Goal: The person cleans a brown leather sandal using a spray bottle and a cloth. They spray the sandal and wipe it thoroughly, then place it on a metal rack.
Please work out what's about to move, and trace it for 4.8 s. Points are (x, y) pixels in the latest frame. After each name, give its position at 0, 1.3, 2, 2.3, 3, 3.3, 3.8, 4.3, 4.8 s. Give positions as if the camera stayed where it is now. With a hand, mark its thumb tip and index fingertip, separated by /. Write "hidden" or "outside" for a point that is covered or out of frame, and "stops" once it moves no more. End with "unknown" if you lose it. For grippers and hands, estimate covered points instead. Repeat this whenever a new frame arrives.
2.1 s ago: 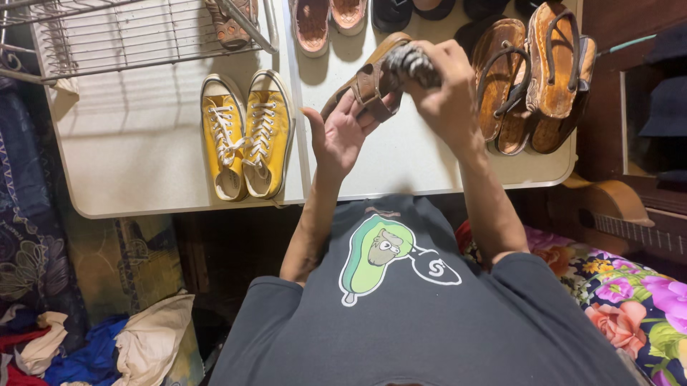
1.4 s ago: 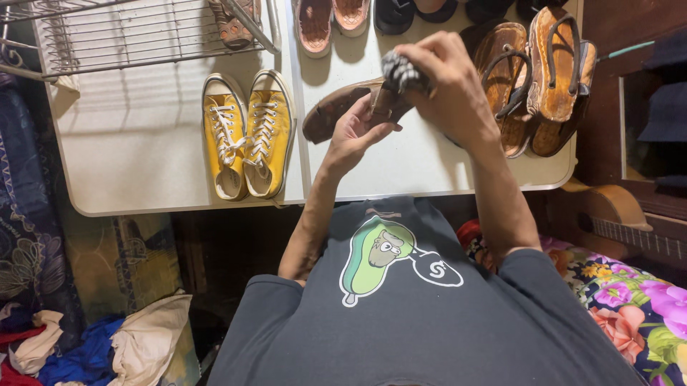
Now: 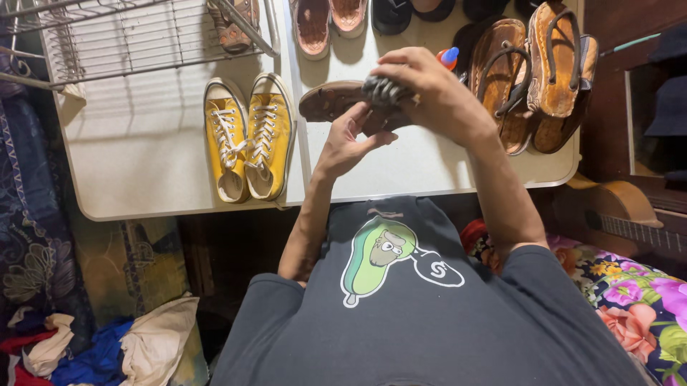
brown leather sandal: (356, 103) (323, 89) (349, 91) (343, 90) (344, 86) (348, 91) (346, 86) (363, 78) (383, 56)
black and white checkered cloth: (385, 92) (376, 117) (376, 110) (408, 109) (394, 91) (399, 83) (427, 89) (451, 80) (418, 91)
left hand: (390, 138)/(386, 101) (262, 35)/(290, 53) (310, 38)/(329, 53) (312, 37)/(329, 56) (308, 43)/(322, 45) (306, 51)/(320, 60) (306, 49)/(308, 36) (290, 32)/(313, 48) (305, 31)/(332, 34)
right hand: (404, 100)/(382, 73) (377, 125)/(364, 94) (387, 122)/(370, 91) (413, 110)/(397, 86) (402, 106)/(388, 70) (403, 97)/(398, 61) (417, 96)/(422, 68) (443, 95)/(455, 59) (407, 105)/(412, 75)

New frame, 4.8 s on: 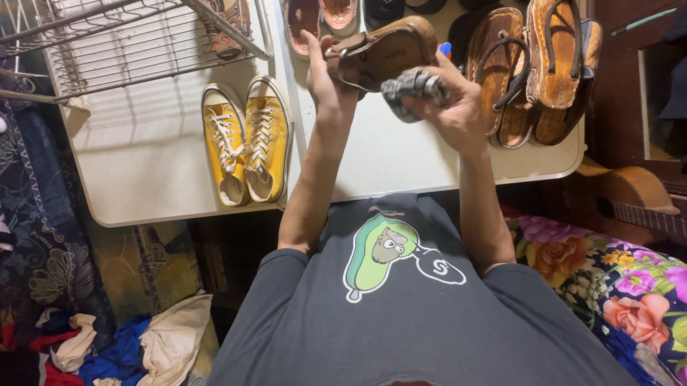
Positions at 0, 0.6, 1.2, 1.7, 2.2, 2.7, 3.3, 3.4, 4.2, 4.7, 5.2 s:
brown leather sandal: (378, 58) (368, 84) (379, 120) (378, 117) (375, 111) (365, 100) (354, 97) (355, 101) (360, 102) (361, 102) (359, 109)
black and white checkered cloth: (414, 92) (400, 79) (383, 62) (387, 54) (385, 71) (362, 116) (361, 106) (371, 57) (369, 59) (371, 66) (380, 64)
left hand: (299, 36)/(327, 36) (345, 76)/(348, 63) (370, 101)/(377, 111) (368, 93)/(364, 111) (362, 85)/(355, 105) (349, 76)/(344, 92) (332, 75)/(329, 90) (336, 76)/(333, 92) (339, 76)/(335, 92) (341, 78)/(337, 92) (340, 84)/(336, 97)
right hand: (404, 107)/(407, 76) (401, 84)/(402, 42) (386, 71)/(372, 40) (392, 66)/(378, 39) (386, 83)/(379, 56) (378, 114)/(356, 101) (370, 118)/(357, 89) (370, 74)/(369, 37) (375, 69)/(363, 43) (377, 80)/(368, 50) (375, 79)/(377, 42)

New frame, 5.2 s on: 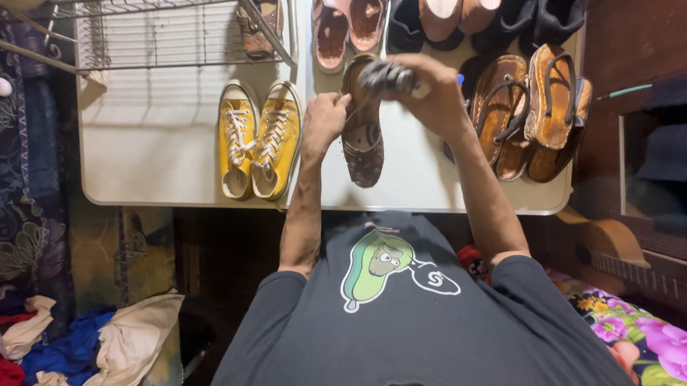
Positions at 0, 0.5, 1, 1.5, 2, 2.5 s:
brown leather sandal: (363, 120) (344, 116) (290, 114) (218, 65) (217, 56) (219, 36)
black and white checkered cloth: (389, 78) (393, 115) (389, 134) stops
left hand: (348, 93)/(342, 106) (327, 92)/(319, 106) (268, 93)/(267, 109) (239, 117)/(207, 61) (225, 115)/(198, 64) (224, 89)/(206, 78)
right hand: (383, 91)/(389, 57) (386, 109)/(399, 100) (298, 199)/(290, 133) (235, 137)/(240, 88) (243, 120)/(242, 91) (238, 104)/(239, 91)

